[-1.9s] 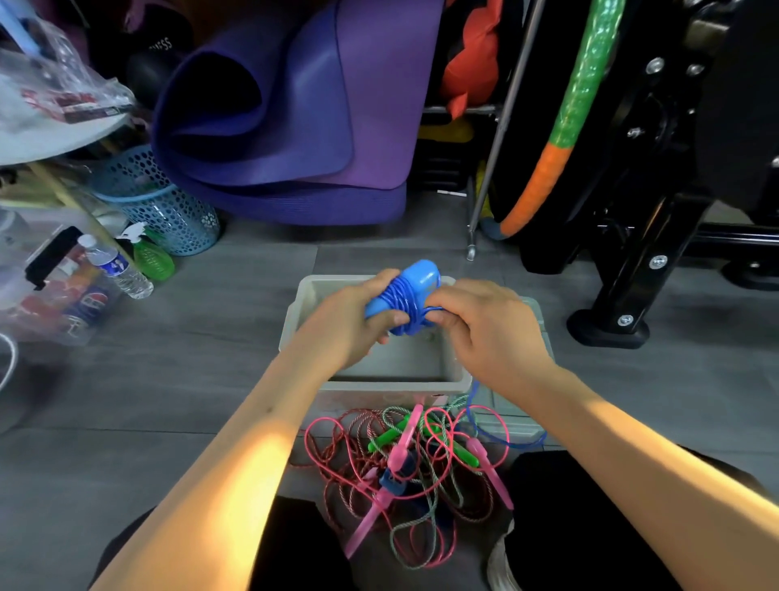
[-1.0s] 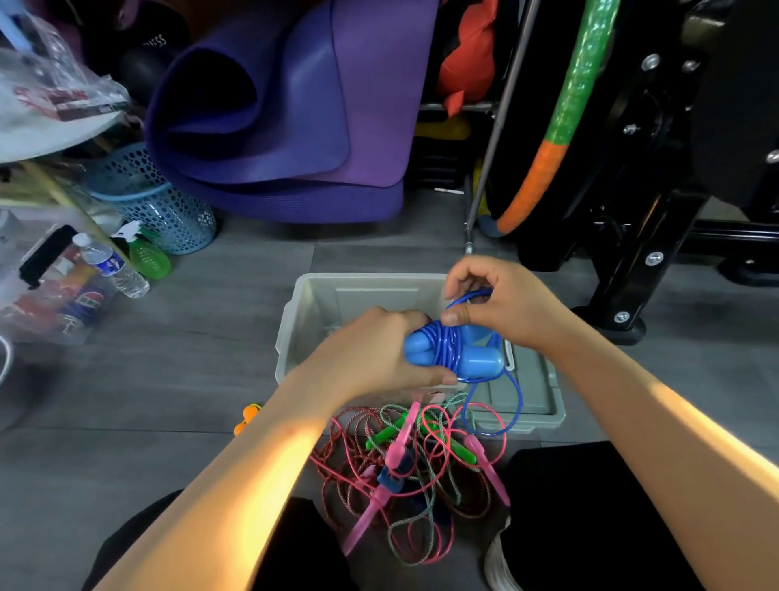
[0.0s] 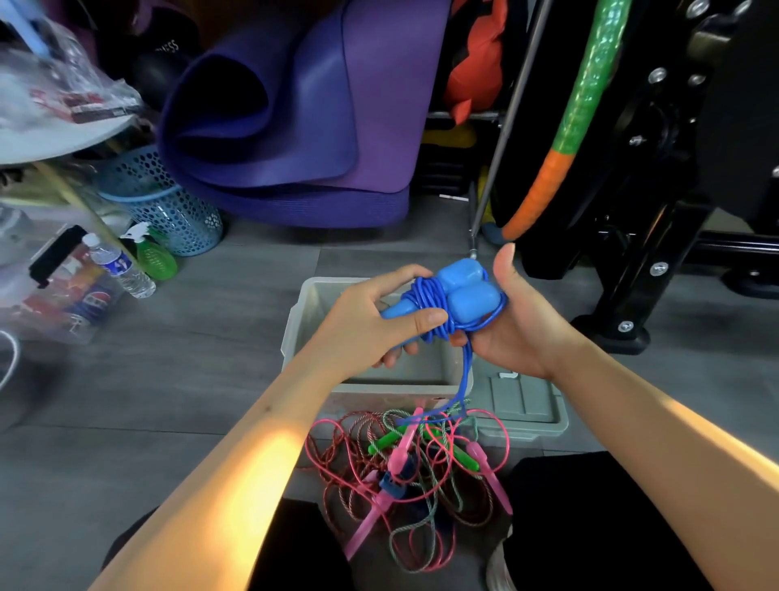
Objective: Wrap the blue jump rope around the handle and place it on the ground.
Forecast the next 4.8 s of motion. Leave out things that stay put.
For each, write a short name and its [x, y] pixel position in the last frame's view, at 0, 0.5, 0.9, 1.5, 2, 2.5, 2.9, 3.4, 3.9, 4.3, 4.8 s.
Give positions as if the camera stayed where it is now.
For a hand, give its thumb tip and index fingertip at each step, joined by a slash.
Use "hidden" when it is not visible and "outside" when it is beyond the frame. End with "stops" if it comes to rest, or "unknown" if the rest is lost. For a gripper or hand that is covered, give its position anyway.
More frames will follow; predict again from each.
blue jump rope: [436, 302] [424, 286] [413, 281] [399, 271] [424, 307] [450, 342] [472, 368] [472, 372] [447, 325] [430, 281] [433, 284]
left hand: [441, 312]/[441, 279] [433, 298]/[419, 259] [425, 292]/[408, 256] [401, 272]/[382, 253] [426, 320]/[420, 265] [459, 351]/[459, 340] [466, 372]/[450, 365] [470, 396]/[458, 360] [439, 324]/[446, 285] [421, 282]/[414, 248] [424, 299]/[427, 320]
right hand: [493, 239]/[416, 283] [439, 299]/[427, 322] [429, 300]/[430, 337] [423, 328]/[403, 314] [434, 312]/[443, 321] [434, 320]/[443, 318] [433, 340]/[451, 320] [445, 336]/[457, 339] [491, 254]/[435, 307] [455, 272]/[407, 305] [448, 276]/[434, 310]

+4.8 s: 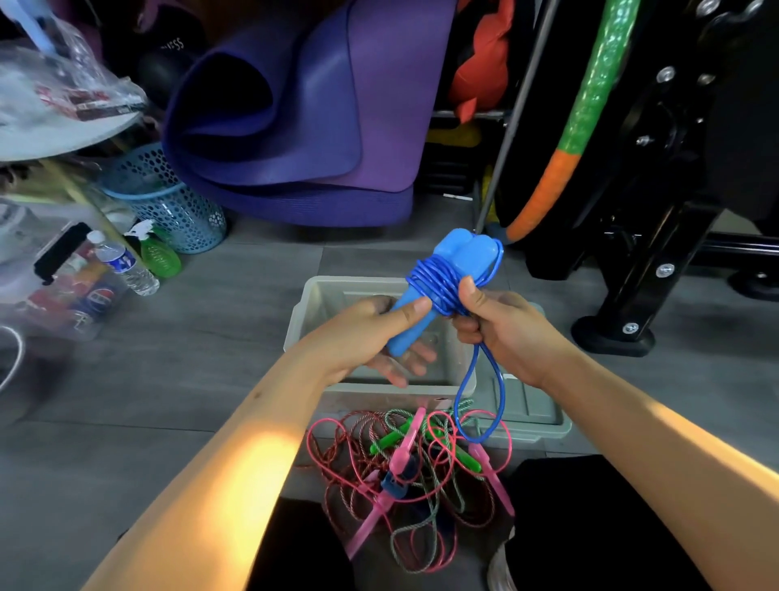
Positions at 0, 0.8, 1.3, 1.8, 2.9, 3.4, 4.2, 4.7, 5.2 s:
blue jump rope: [438, 284] [428, 275] [419, 300] [454, 362] [466, 361] [455, 340] [433, 334] [427, 308] [440, 300]
left hand: [429, 299]/[431, 320] [422, 291]/[428, 313] [411, 311]/[404, 306] [449, 375]/[447, 350] [464, 368]/[463, 326] [458, 347]/[440, 290] [415, 286]/[434, 307] [398, 293]/[412, 298] [419, 290]/[427, 279]
right hand: [453, 277]/[439, 310] [454, 269]/[422, 314] [441, 316]/[441, 309] [440, 329]/[434, 328] [443, 327]/[465, 287] [440, 304]/[441, 318] [438, 339]/[440, 312] [433, 314]/[430, 289] [440, 289]/[446, 285]

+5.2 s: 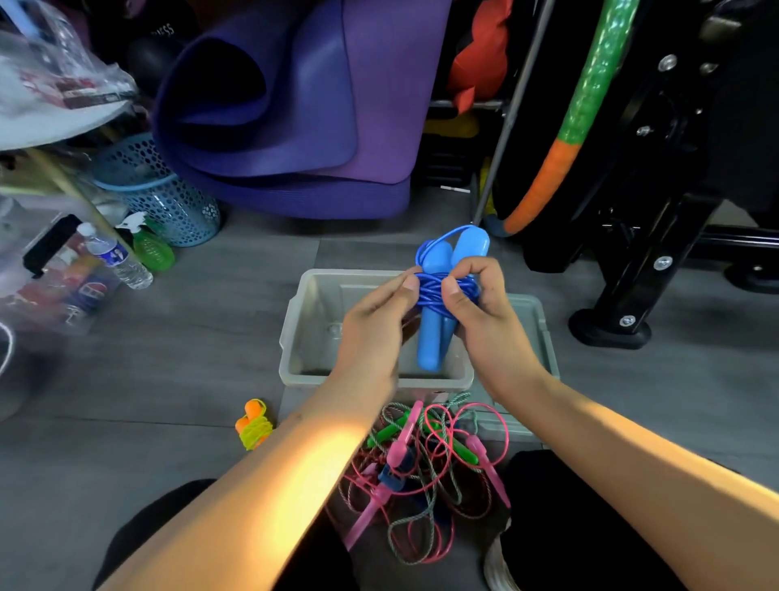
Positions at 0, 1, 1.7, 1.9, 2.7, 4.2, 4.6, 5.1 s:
blue jump rope: [438, 292] [443, 297] [441, 314] [440, 316] [445, 304] [453, 295] [446, 292] [444, 288]
left hand: [417, 283]/[425, 272] [425, 293]/[431, 280] [437, 335]/[419, 322] [438, 336]/[418, 325] [443, 322]/[429, 314] [449, 306]/[432, 289] [428, 289]/[426, 288] [424, 286]/[427, 290]
right hand: [438, 282]/[445, 277] [441, 286]/[425, 282] [430, 295]/[425, 298] [430, 301]/[426, 301] [446, 308]/[436, 293] [452, 275]/[450, 277] [445, 274]/[442, 276] [439, 282]/[439, 278]

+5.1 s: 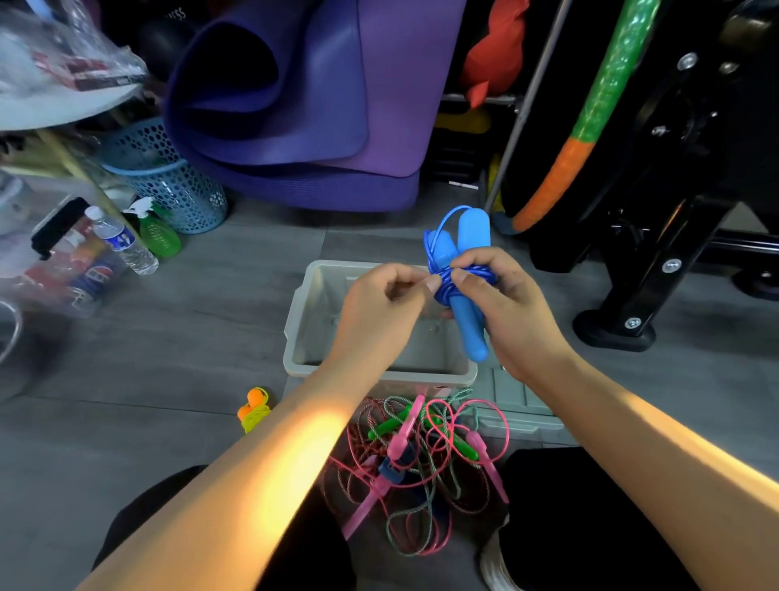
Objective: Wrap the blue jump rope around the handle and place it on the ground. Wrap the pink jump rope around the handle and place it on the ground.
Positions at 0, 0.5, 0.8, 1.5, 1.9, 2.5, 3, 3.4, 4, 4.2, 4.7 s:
blue jump rope: [455, 280] [446, 290] [441, 292] [409, 292] [295, 287] [224, 387] [219, 433] [213, 431] [227, 427] stops
pink jump rope: [403, 441] [403, 441] [403, 441] [403, 441] [403, 441] [403, 441] [403, 441] [403, 441] [403, 441] [401, 432] [383, 424]
left hand: [435, 278]/[438, 282] [412, 289]/[405, 277] [404, 271]/[396, 272] [382, 270]/[381, 273] [281, 267]/[279, 270] [232, 398]/[228, 398] [230, 440]/[221, 443] [238, 448]/[215, 440] [346, 433]/[353, 438] [378, 437]/[384, 443] [378, 436]/[381, 442]
right hand: [450, 275]/[451, 271] [431, 302]/[430, 275] [432, 301]/[434, 283] [402, 293]/[406, 276] [292, 290]/[295, 272] [247, 387]/[242, 374] [258, 440]/[264, 416] [261, 441]/[266, 419] [373, 435]/[372, 431] [402, 439]/[403, 432] [385, 426]/[386, 421]

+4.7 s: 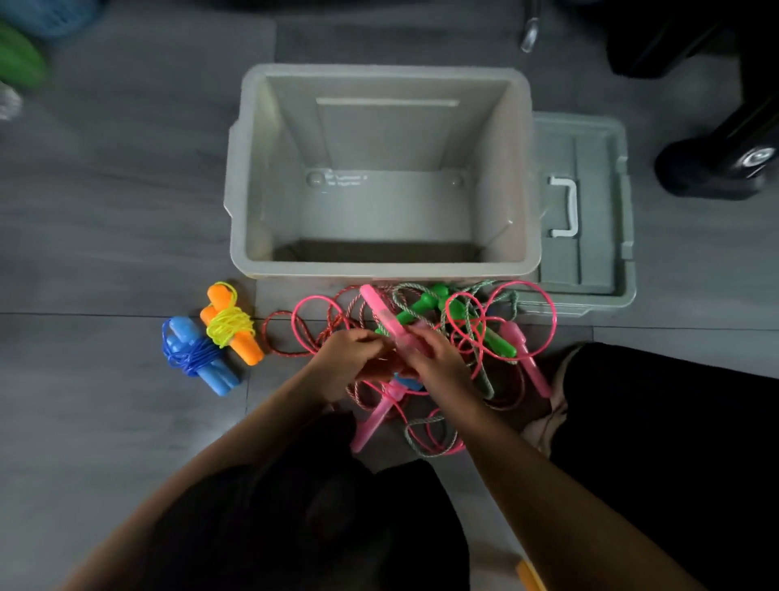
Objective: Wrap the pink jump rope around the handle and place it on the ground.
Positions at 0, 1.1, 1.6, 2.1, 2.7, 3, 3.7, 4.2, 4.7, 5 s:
pink jump rope: [396, 331] hidden hidden outside hidden outside outside outside hidden outside

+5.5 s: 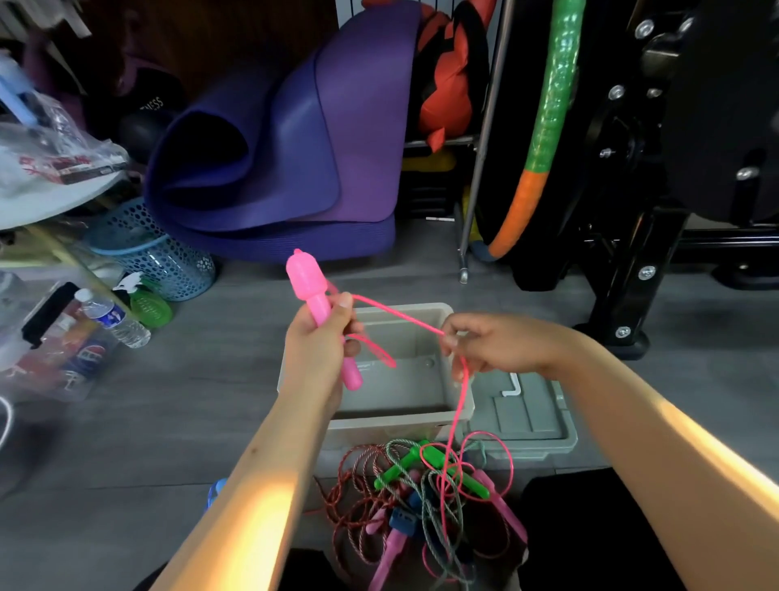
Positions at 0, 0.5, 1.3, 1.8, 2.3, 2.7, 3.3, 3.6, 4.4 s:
pink jump rope: [321, 310] [379, 328] [376, 332] [328, 318] [359, 319] [349, 316] [321, 309] [360, 314] [355, 312]
left hand: [345, 298]/[351, 303] [401, 327]/[408, 330] [402, 332]/[410, 328] [354, 306]/[357, 309] [383, 316]/[385, 326] [374, 311]/[379, 303] [346, 299]/[352, 305] [383, 310]/[390, 293] [379, 305]/[388, 290]
right hand: [440, 339]/[446, 358] [421, 310]/[426, 314] [415, 311]/[424, 319] [463, 296]/[468, 317] [422, 325]/[443, 339] [457, 276]/[452, 285] [443, 330]/[449, 345] [440, 277]/[441, 287] [444, 268]/[448, 272]

